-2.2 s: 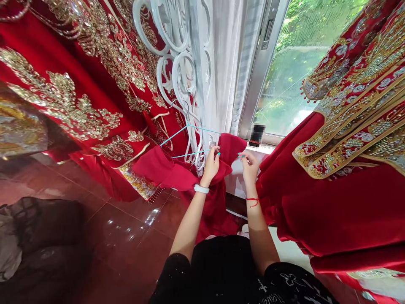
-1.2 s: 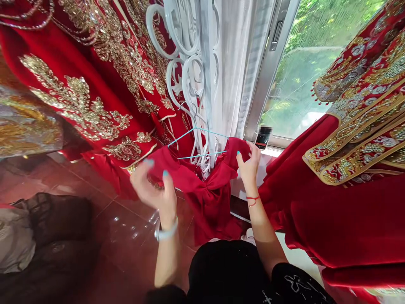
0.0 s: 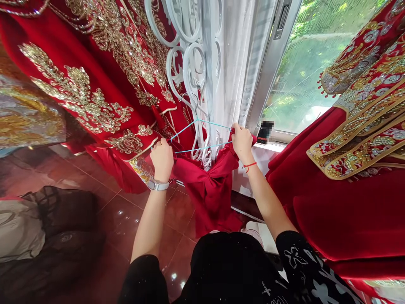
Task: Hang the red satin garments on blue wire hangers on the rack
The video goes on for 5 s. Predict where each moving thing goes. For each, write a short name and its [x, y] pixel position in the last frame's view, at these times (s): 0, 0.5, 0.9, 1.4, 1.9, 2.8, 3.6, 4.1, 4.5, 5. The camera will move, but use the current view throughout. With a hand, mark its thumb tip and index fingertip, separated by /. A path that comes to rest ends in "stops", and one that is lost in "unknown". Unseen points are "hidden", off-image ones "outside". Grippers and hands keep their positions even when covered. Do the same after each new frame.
red satin dress: [209, 184] [210, 184] [210, 192] [214, 189] [214, 188] [210, 194] [210, 191] [215, 190] [208, 195] [208, 194]
left hand: [167, 146]/[166, 142] [152, 160]/[153, 152] [165, 170]/[170, 166] [159, 178]/[162, 174] [171, 186]/[165, 179] [163, 186]/[163, 181] [170, 148]/[148, 128] [188, 200]/[187, 198] [172, 193]/[169, 192] [161, 165]/[150, 158]
right hand: [236, 134]/[231, 129] [249, 138]/[244, 139] [247, 147]/[247, 153] [250, 139]/[249, 138] [234, 138]/[233, 135] [226, 143]/[229, 143] [239, 134]/[233, 134] [213, 143]/[207, 136] [178, 160]/[175, 161] [181, 160]/[178, 162]

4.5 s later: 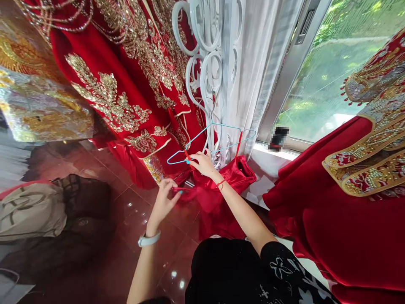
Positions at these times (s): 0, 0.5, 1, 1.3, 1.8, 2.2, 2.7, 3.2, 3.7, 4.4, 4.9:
red satin dress: [214, 198] [214, 197] [214, 194] [217, 189] [223, 191] [226, 191] [224, 190] [216, 190] [212, 191] [217, 187] [226, 186]
left hand: [179, 192]/[177, 191] [172, 164]/[162, 157] [186, 159]/[189, 153] [188, 153]/[188, 154] [188, 152]/[188, 152] [188, 152]/[188, 151] [189, 153]/[189, 152] [183, 166]/[173, 149] [170, 159]/[170, 157] [190, 151]/[188, 143] [242, 149]/[242, 144]
right hand: [188, 161]/[185, 162] [190, 161]/[188, 163] [194, 162]/[189, 160] [246, 163]/[248, 156] [271, 159]/[267, 160] [265, 140]/[263, 137] [253, 142]/[252, 135] [188, 158]/[185, 150] [186, 158]/[185, 160] [249, 149]/[248, 141] [261, 154]/[260, 155]

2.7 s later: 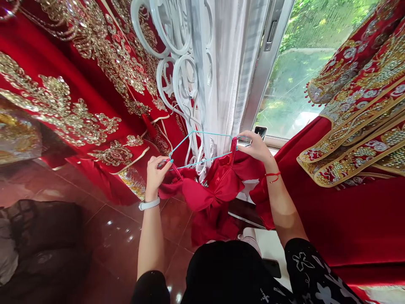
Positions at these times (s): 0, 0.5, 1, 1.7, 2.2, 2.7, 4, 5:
red satin dress: [213, 194] [205, 195] [201, 197] [206, 192] [215, 190] [215, 191] [214, 192] [203, 195]
blue wire hanger: [200, 146] [193, 145] [193, 144] [195, 144] [200, 146] [200, 147] [189, 147] [190, 145]
left hand: [171, 161]/[171, 161] [166, 177]/[153, 159] [150, 171]/[150, 168] [172, 159]/[168, 151] [226, 152]/[226, 147] [226, 155]/[227, 154] [217, 166]/[220, 160] unknown
right hand: [236, 144]/[235, 138] [170, 168]/[166, 159] [168, 168]/[167, 169] [233, 151]/[231, 144] [245, 155]/[243, 155] [249, 140]/[248, 140] [234, 244]/[229, 240] unknown

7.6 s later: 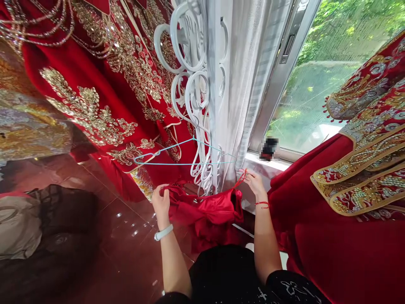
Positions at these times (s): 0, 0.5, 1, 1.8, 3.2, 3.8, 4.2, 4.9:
blue wire hanger: [192, 153] [206, 155] [206, 151] [188, 156] [195, 155] [200, 155] stops
left hand: [165, 190]/[168, 185] [160, 194]/[161, 188] [165, 193]/[166, 187] [167, 207]/[168, 207] [155, 185]/[137, 174] [160, 165]/[157, 146] [173, 165]/[177, 146] [175, 223]/[175, 222]
right hand: [243, 172]/[242, 171] [253, 163]/[251, 156] [248, 168]/[247, 160] [222, 165]/[222, 168] [236, 154]/[228, 149] [237, 152]/[226, 145] [234, 149]/[227, 142] [179, 173]/[177, 173]

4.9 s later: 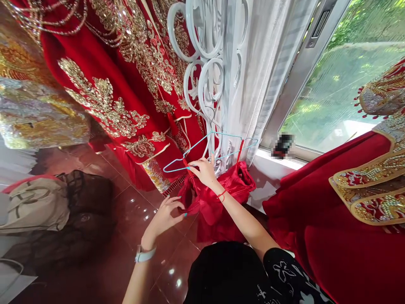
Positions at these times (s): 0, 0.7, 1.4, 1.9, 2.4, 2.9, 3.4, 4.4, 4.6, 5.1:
red satin dress: [215, 204] [215, 210] [214, 208] [216, 201] [217, 204] [218, 204] [222, 199] [227, 197] [228, 199] [221, 195]
left hand: [183, 214]/[184, 214] [179, 193]/[179, 196] [161, 176]/[157, 171] [185, 167]/[186, 161] [179, 179]/[174, 171] [186, 165]/[186, 162] [187, 158]/[187, 159] [188, 160]/[188, 162] [189, 161]/[189, 163] [184, 173]/[169, 158]
right hand: [188, 167]/[186, 167] [189, 170]/[187, 171] [190, 172]/[188, 174] [192, 171]/[189, 172] [192, 171]/[189, 172] [205, 171]/[198, 168] [264, 178]/[262, 181] [256, 146]/[254, 145] [256, 146]/[255, 143] [208, 166]/[203, 155]

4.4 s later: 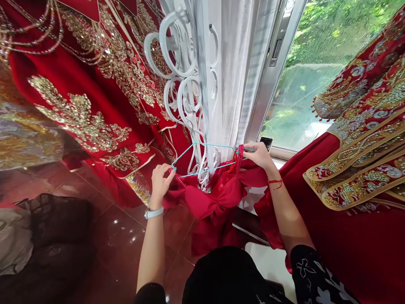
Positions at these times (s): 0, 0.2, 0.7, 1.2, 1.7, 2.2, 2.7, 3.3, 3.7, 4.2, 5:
red satin dress: [215, 203] [217, 205] [211, 202] [202, 210] [200, 208] [206, 203] [214, 199] [215, 200] [217, 199] [215, 199] [213, 203]
left hand: [175, 170]/[175, 172] [176, 171]/[176, 173] [171, 183]/[154, 170] [165, 195]/[161, 192] [174, 180]/[172, 171] [177, 176]/[171, 163] [228, 166]/[227, 158] [229, 166]/[229, 163] [228, 166]/[228, 164] [224, 165]/[226, 163] [224, 172]/[223, 171]
right hand: [237, 151]/[237, 150] [238, 151]/[237, 148] [195, 174]/[188, 164] [169, 178]/[169, 179] [175, 180]/[172, 180] [224, 164]/[220, 157] [242, 170]/[241, 165] [255, 158]/[252, 158] [245, 156]/[243, 155] [230, 148]/[228, 153] [249, 170]/[247, 168]

